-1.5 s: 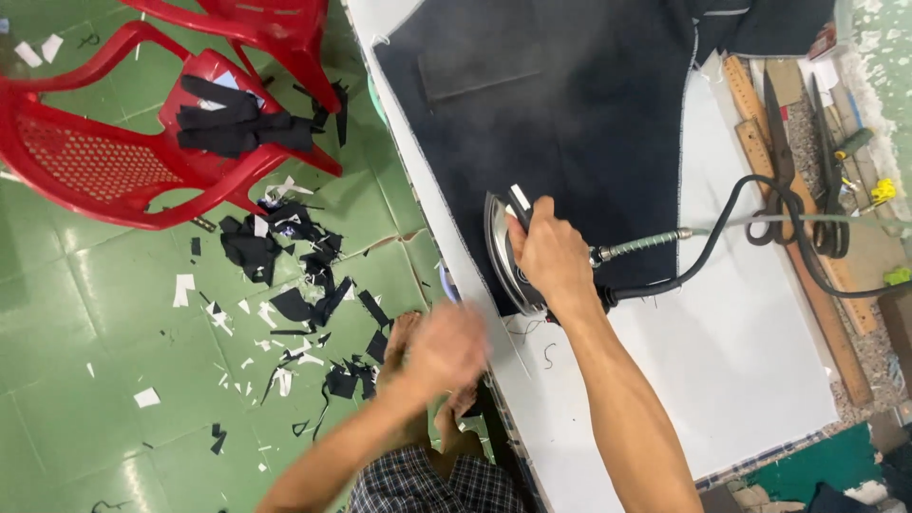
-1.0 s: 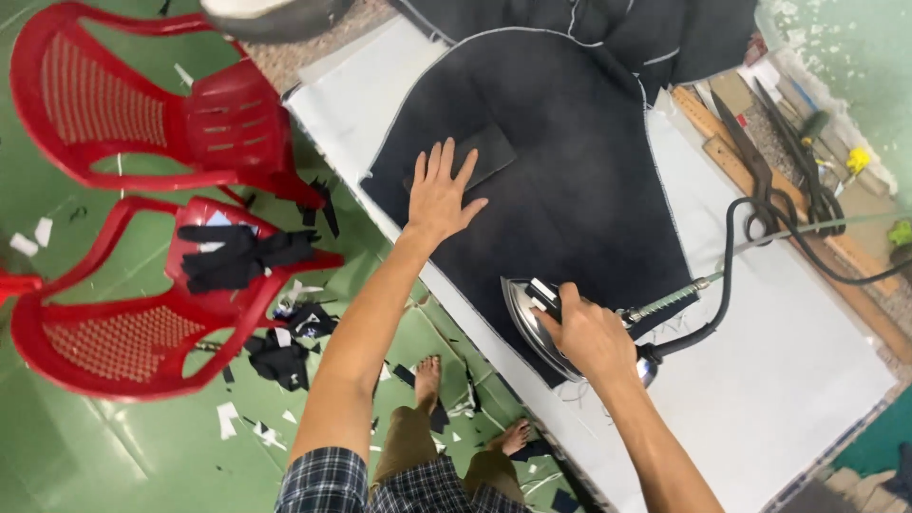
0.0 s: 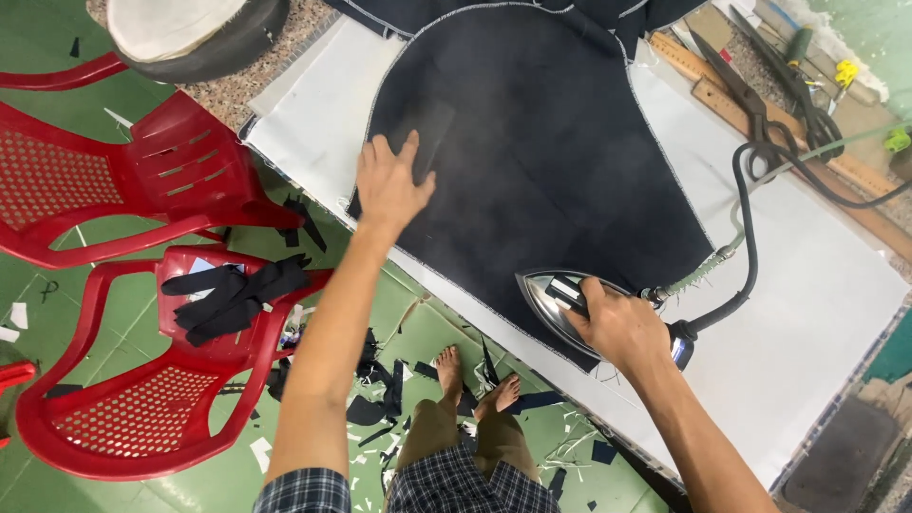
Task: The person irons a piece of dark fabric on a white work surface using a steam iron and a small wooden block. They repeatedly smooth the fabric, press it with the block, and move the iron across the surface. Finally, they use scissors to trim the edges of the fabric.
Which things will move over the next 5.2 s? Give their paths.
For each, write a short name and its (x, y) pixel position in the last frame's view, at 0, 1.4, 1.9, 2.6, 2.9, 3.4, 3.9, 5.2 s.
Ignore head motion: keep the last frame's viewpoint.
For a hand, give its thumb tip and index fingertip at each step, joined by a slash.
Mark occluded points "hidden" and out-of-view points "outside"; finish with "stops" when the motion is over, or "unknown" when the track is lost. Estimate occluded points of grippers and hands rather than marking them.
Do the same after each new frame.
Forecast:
steam iron: (596, 319) (599, 322) (626, 354) (610, 328) (584, 298) (555, 263) (562, 277) (567, 286)
small dark wooden block: (419, 147) (425, 164) (425, 164) (425, 164) (425, 164) (425, 164) (425, 164) (309, 94)
left hand: (428, 176)/(414, 135) (508, 256)/(504, 224) (435, 191)/(397, 157) (432, 189)/(404, 165) (433, 188)/(405, 164) (433, 191)/(404, 165) (432, 190)/(403, 164) (331, 124)/(304, 84)
right hand: (574, 314)/(589, 297) (566, 313)/(581, 288) (597, 342)/(624, 341) (585, 314)/(615, 308) (557, 277)/(589, 274) (521, 228)/(545, 225) (529, 240)/(555, 239) (538, 264)/(562, 248)

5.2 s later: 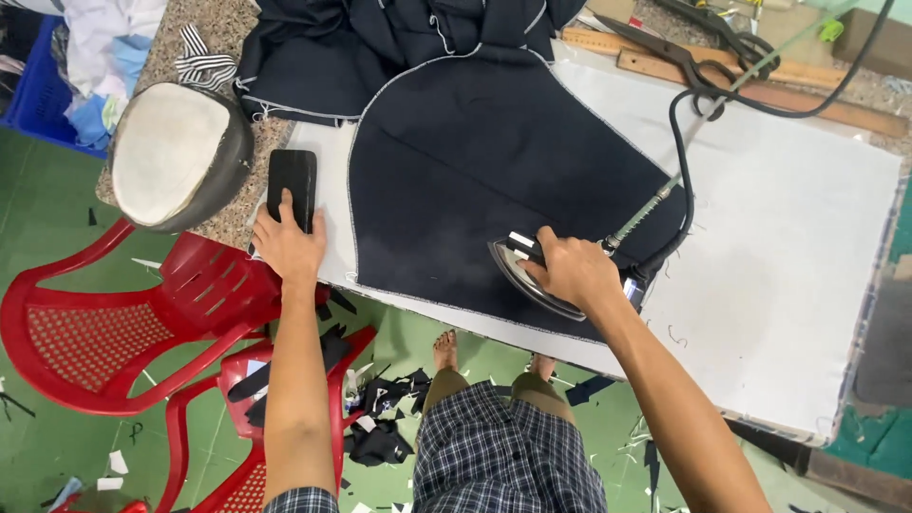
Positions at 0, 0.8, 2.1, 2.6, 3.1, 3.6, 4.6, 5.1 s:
steam iron: (560, 279) (559, 285) (561, 282) (562, 282) (562, 277) (563, 278) (599, 300) (603, 305)
small dark wooden block: (291, 197) (298, 210) (299, 208) (299, 208) (350, 207) (369, 224) stops
left hand: (317, 212)/(284, 190) (324, 223)/(293, 200) (323, 222)/(294, 200) (323, 222)/(294, 200) (369, 229)/(345, 202) (524, 339)/(522, 329) (594, 385)/(581, 358) (584, 388)/(571, 365)
right hand: (527, 270)/(545, 248) (529, 274)/(542, 250) (529, 271)/(544, 253) (528, 272)/(543, 250) (531, 268)/(531, 232) (531, 272)/(545, 248) (569, 295)/(578, 276) (566, 298)/(583, 278)

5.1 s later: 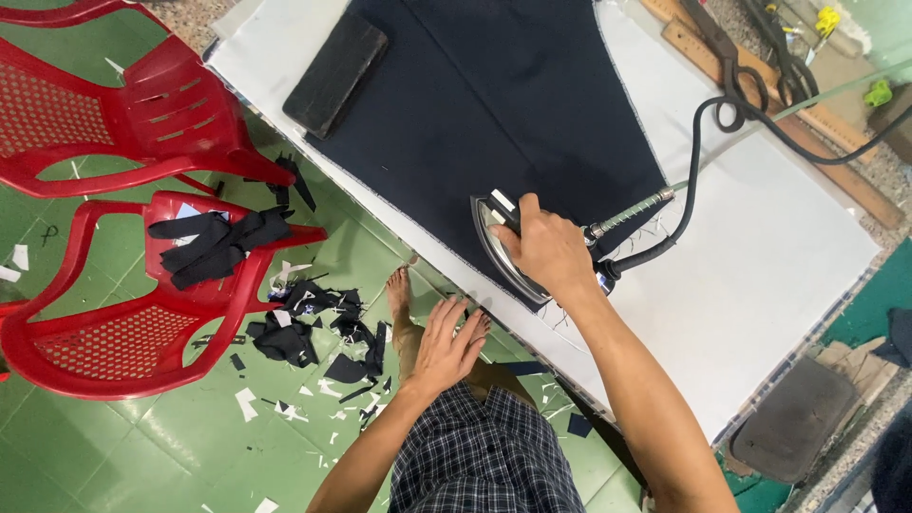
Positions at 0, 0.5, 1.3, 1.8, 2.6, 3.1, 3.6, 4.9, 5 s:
steam iron: (533, 254) (535, 253) (534, 253) (481, 207) (332, 10) (298, 44) (309, 27) (299, 112) (296, 119)
small dark wooden block: (335, 76) (335, 76) (335, 76) (334, 60) outside outside outside outside outside
left hand: (484, 338)/(481, 309) (470, 328)/(466, 302) (456, 307)/(452, 281) (379, 108)/(332, 44) outside outside outside (291, 162)/(282, 164) (288, 163)/(276, 165)
right hand: (500, 231)/(526, 222) (496, 225)/(521, 211) (496, 226)/(521, 210) (453, 167)/(485, 166) outside outside/(324, 17) outside/(335, 0) (275, 74)/(311, 75) (273, 82)/(309, 83)

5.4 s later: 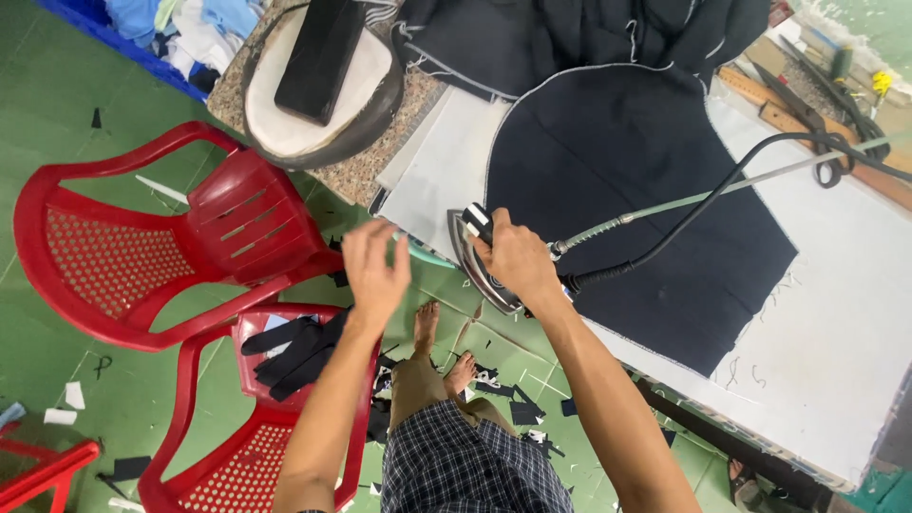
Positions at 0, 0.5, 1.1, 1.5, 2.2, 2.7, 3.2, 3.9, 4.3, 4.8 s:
steam iron: (502, 262) (501, 256) (517, 258) (615, 326) (709, 383) (713, 386) (710, 386) (698, 372) (639, 331) (567, 293)
small dark wooden block: (321, 60) (325, 46) (400, 195) (517, 266) (496, 233) (491, 228) (492, 223) (528, 216) (446, 168) (440, 163)
left hand: (407, 233)/(401, 230) (372, 71)/(303, 37) (410, 201)/(383, 172) (514, 292)/(518, 252) (497, 258)/(507, 221) (504, 251)/(501, 215) (501, 248)/(501, 214) (531, 240)/(544, 210) (464, 188)/(461, 154) (476, 219)/(440, 175)
right hand: (476, 242)/(498, 230) (472, 239)/(492, 231) (483, 258)/(496, 241) (586, 330)/(596, 312) (684, 379)/(696, 356) (685, 380)/(698, 364) (685, 380)/(696, 365) (670, 370)/(678, 341) (610, 334)/(623, 311) (527, 296)/(548, 276)

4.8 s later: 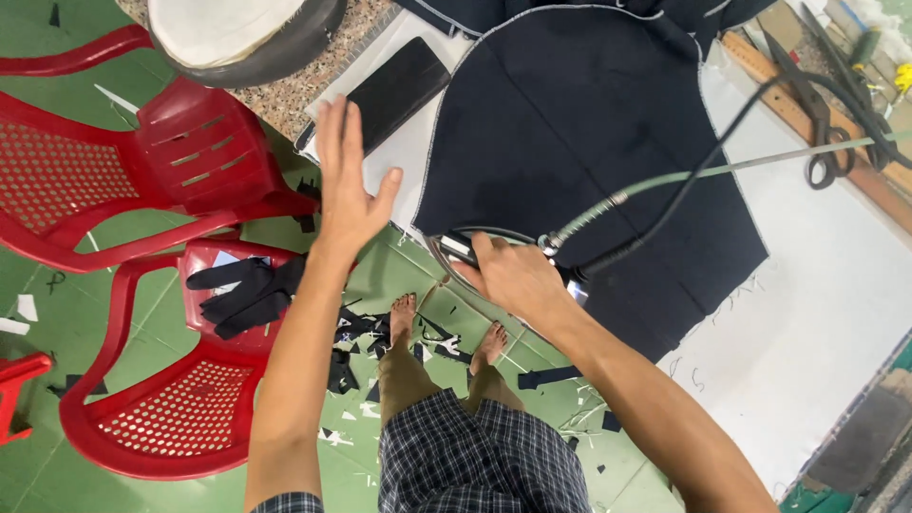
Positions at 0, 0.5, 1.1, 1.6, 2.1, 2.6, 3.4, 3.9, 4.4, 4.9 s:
steam iron: (502, 268) (586, 332) (670, 390) (663, 309) (695, 342) (752, 393) (821, 392) stops
small dark wooden block: (385, 103) (385, 103) (385, 103) (385, 103) (388, 96) (617, 277) (651, 320) (379, 121) stops
dark fabric sleeve piece: (584, 178) (584, 178) (584, 178) (584, 178) (584, 178) (584, 178) (584, 178) (584, 178) (585, 188) (592, 200)
left hand: (397, 167)/(354, 107) (511, 232)/(499, 184) (509, 234)/(497, 189) (506, 232)/(496, 189) (405, 122)/(384, 64) (599, 301)/(630, 263) (628, 339)/(669, 316) (392, 141)/(373, 97) (438, 197)/(409, 175) (436, 201)/(417, 161)
right hand: (455, 265)/(484, 245) (553, 332)/(572, 317) (645, 392)/(658, 374) (634, 288)/(655, 289) (671, 324)/(687, 323) (730, 369)/(743, 371) (782, 422)/(856, 409) (644, 361)/(650, 352) (633, 363)/(627, 351) (652, 378)/(651, 368)

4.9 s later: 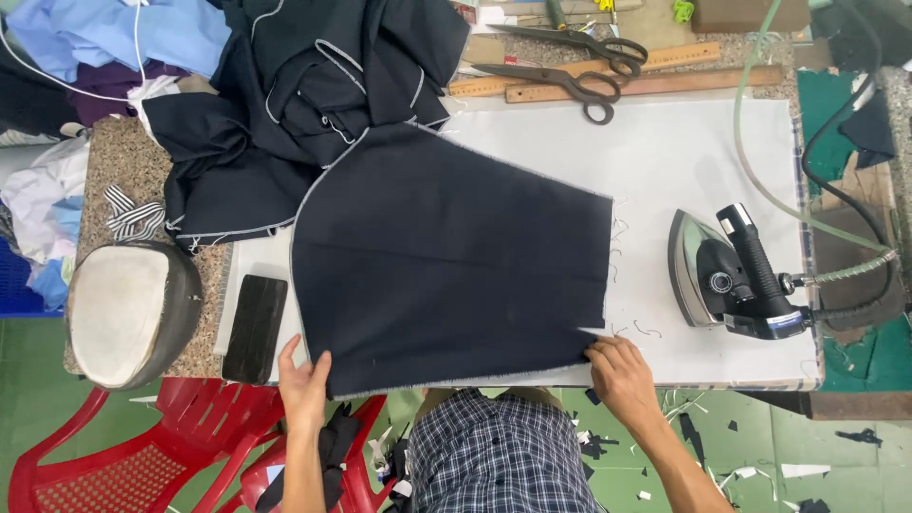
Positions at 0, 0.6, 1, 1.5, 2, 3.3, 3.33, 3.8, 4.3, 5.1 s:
dark fabric sleeve piece: (439, 265) (446, 269) (450, 249) (447, 250) (450, 280) stops
left hand: (325, 354)/(298, 334) (310, 283)/(328, 279) (366, 269)/(359, 251) (368, 311)/(364, 301) (365, 348)/(364, 336) (413, 296)/(392, 266) (415, 295)/(393, 265) (405, 290)/(383, 263) (390, 281)/(363, 258) (395, 256)/(374, 245)
right hand: (594, 359)/(587, 352) (616, 324)/(610, 315) (614, 297)/(608, 276) (591, 311)/(583, 303) (608, 355)/(598, 344) (585, 290)/(603, 271) (579, 292)/(596, 272) (542, 305)/(553, 277) (529, 303)/(538, 274) (553, 291)/(565, 269)

